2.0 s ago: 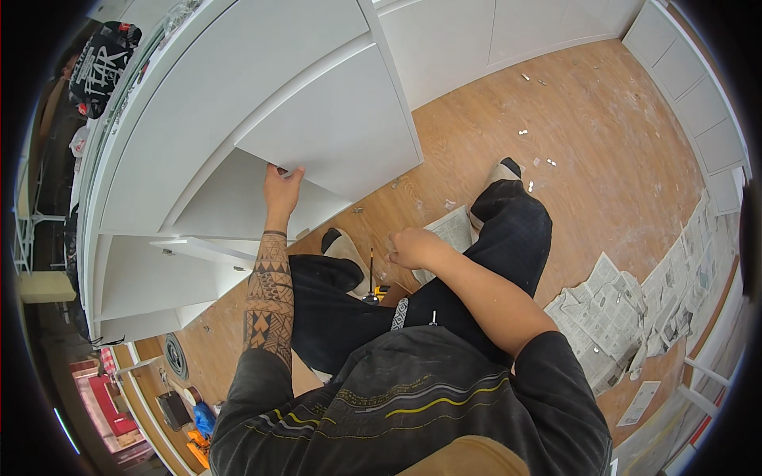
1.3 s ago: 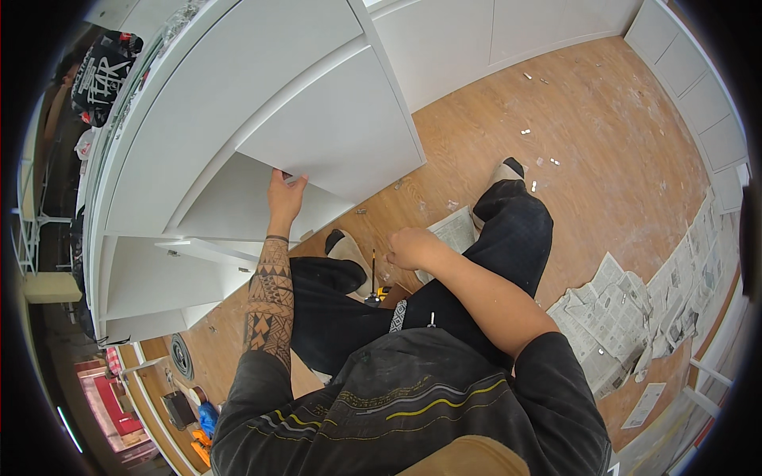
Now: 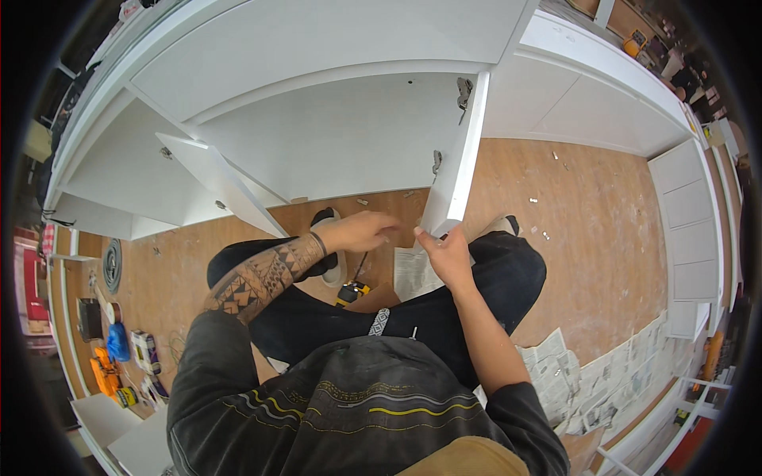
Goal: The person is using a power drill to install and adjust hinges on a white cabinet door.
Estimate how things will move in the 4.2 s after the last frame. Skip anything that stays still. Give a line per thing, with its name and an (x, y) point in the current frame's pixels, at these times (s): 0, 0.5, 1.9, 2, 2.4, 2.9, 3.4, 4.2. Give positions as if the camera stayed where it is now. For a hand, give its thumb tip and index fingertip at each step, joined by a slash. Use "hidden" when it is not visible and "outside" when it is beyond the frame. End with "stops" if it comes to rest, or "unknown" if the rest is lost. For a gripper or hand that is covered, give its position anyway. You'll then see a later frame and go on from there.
white cabinet door: (458, 161) (463, 168) (402, 142) (402, 142) (402, 142) (447, 159) (458, 162) (467, 166)
yellow and black cordless drill: (351, 292) (358, 291) (394, 215) (396, 207) (392, 171) (378, 140) (386, 143) (383, 145)
left hand: (381, 239)/(392, 231) (363, 307)/(342, 302) (388, 203)/(395, 196) (375, 218)/(389, 198) (399, 176)/(398, 168) (397, 121)/(396, 125) (403, 117)/(406, 129) (403, 119)/(404, 131)
right hand: (416, 233)/(440, 212) (475, 224)/(482, 218) (432, 153)/(424, 154) (435, 143)/(425, 146) (446, 123)/(442, 129) (532, 174)/(552, 158) (527, 185)/(540, 177) (528, 184)/(540, 176)

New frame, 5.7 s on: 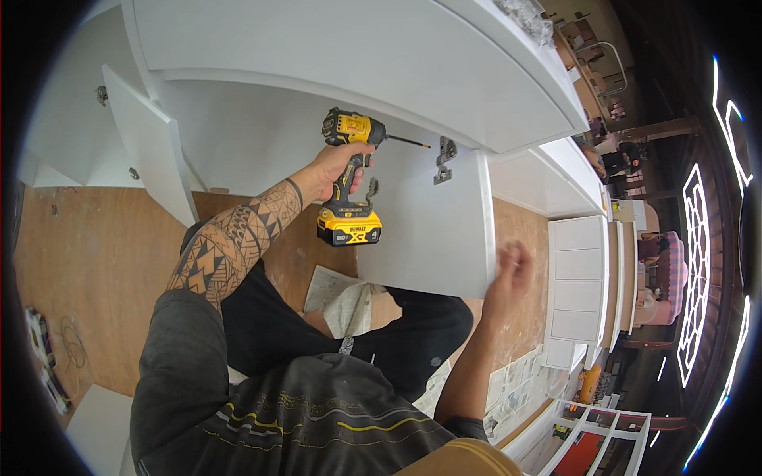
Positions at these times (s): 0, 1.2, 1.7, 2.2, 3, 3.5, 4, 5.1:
white cabinet door: (435, 226) (435, 252) (440, 253) (438, 254) stops
yellow and black cordless drill: (350, 176) (318, 205) (321, 204) (318, 206) (319, 205) (318, 204) (315, 202) (314, 197)
left hand: (373, 148)/(369, 162) (330, 191)/(329, 194) (334, 192)/(330, 193) (331, 193)/(330, 195) (332, 191)/(330, 194) (332, 191)/(329, 194) (327, 188)/(326, 193) (328, 184)/(325, 190)
right hand: (507, 251)/(509, 244) (381, 284)/(385, 286) (383, 283)/(385, 286) (381, 283)/(384, 287) stops

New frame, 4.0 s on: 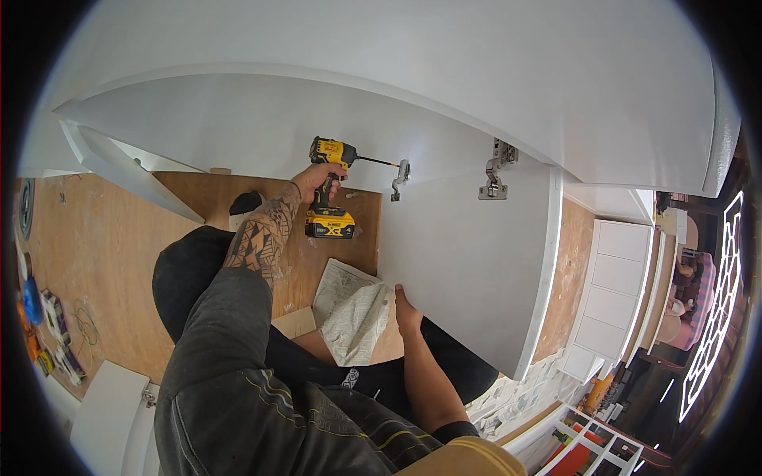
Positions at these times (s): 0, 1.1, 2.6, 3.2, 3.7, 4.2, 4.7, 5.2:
white cabinet door: (469, 259) (467, 260) (462, 245) (432, 201) (377, 145) (378, 117) (383, 115) (376, 111)
yellow and black cordless drill: (330, 187) (329, 181) (330, 193) (284, 285) (272, 302) (283, 305) stops
left hand: (345, 171)/(343, 177) (347, 165)/(343, 173) (345, 168)/(344, 178) (292, 290)/(287, 268) (262, 315)/(274, 277) (269, 311)/(287, 282) (267, 307)/(284, 286) (263, 302)/(277, 286)
right hand: (400, 286)/(403, 290) (399, 287)/(400, 292) (412, 307)/(425, 299) (371, 291)/(383, 282) (304, 258)/(328, 217) (290, 197)/(312, 163) (287, 182)/(321, 145) (282, 177)/(320, 142)

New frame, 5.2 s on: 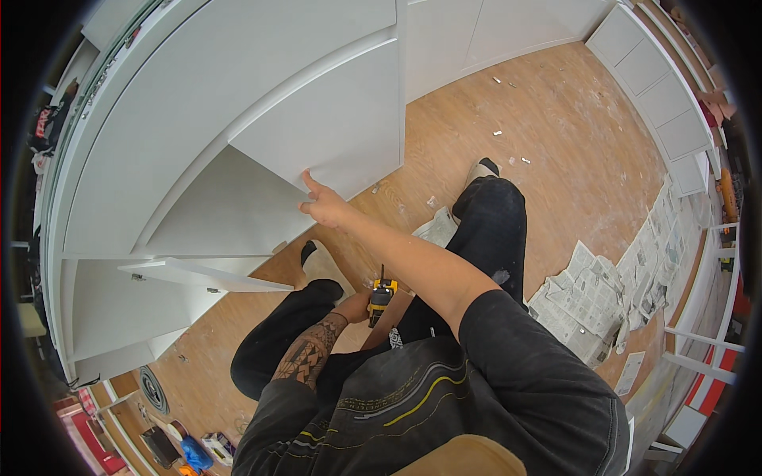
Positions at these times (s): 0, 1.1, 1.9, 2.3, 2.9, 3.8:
white cabinet door: (333, 125) (316, 138) (311, 131) (325, 130) (333, 133) (324, 129)
left hand: (373, 314)/(377, 295) (301, 192)/(283, 183) (301, 178)/(292, 180) (300, 171)/(286, 170) (285, 163)/(263, 154) (283, 164)/(250, 151)
right hand: (300, 205)/(310, 170) (378, 264)/(369, 245) (387, 270)/(378, 257) (400, 220)/(397, 206) (450, 184)/(448, 168) (459, 161)/(454, 152)

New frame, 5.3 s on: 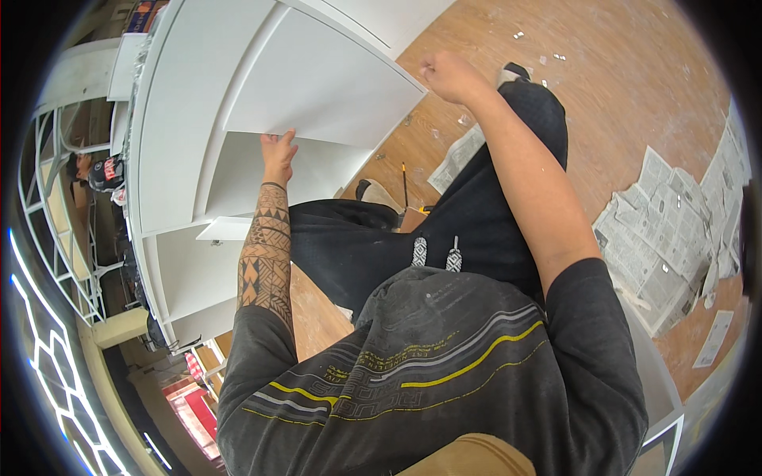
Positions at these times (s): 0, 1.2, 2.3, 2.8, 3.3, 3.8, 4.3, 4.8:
white cabinet door: (321, 86) (327, 85) (339, 81) (338, 97) (338, 85) (361, 80) (383, 59) (386, 57)
yellow and black cordless drill: (411, 214) (411, 214) (411, 214) (411, 214) (408, 228) (422, 222) (361, 189) (314, 158)
left hand: (295, 130)/(272, 128) (299, 131)/(278, 126) (300, 128)/(288, 125) (321, 160)/(321, 145) (409, 215)/(405, 212) (425, 241)/(426, 219) (364, 205)/(359, 193) (321, 171)/(316, 161)
right hand: (422, 70)/(422, 67) (426, 81)/(428, 76) (419, 93)/(416, 82) (294, 140)/(283, 85) (307, 150)/(313, 143) (343, 116)/(355, 114) (390, 61)/(394, 40) (320, 145)/(330, 128)

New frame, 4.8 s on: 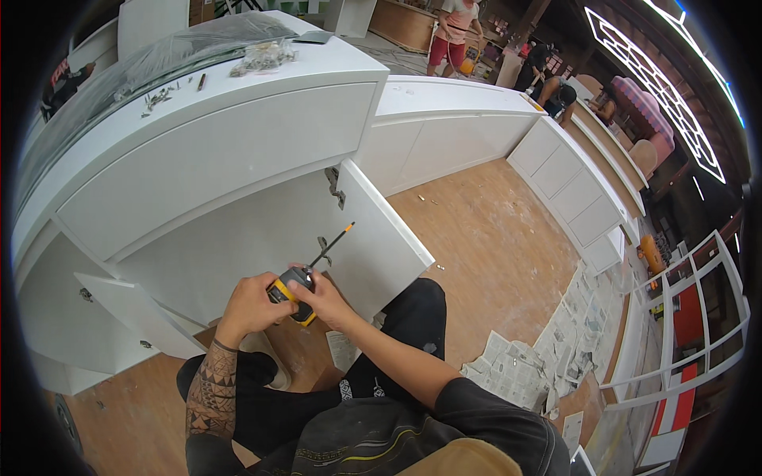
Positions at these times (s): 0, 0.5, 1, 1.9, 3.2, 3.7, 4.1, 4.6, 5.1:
yellow and black cordless drill: (293, 294) (301, 291) (276, 274) (277, 247) stops
left hand: (292, 308)/(278, 294) (294, 321)/(292, 299) (283, 253)/(284, 251) (280, 220)/(289, 222) (276, 217)/(283, 221) (276, 219)/(280, 222) (276, 213)/(286, 220) (274, 215)/(279, 224) (273, 215)/(277, 225)
right hand: (293, 284)/(295, 270) (318, 238)/(301, 252) (392, 255)/(410, 231) (415, 258)/(419, 251) (413, 258)/(416, 252) stops

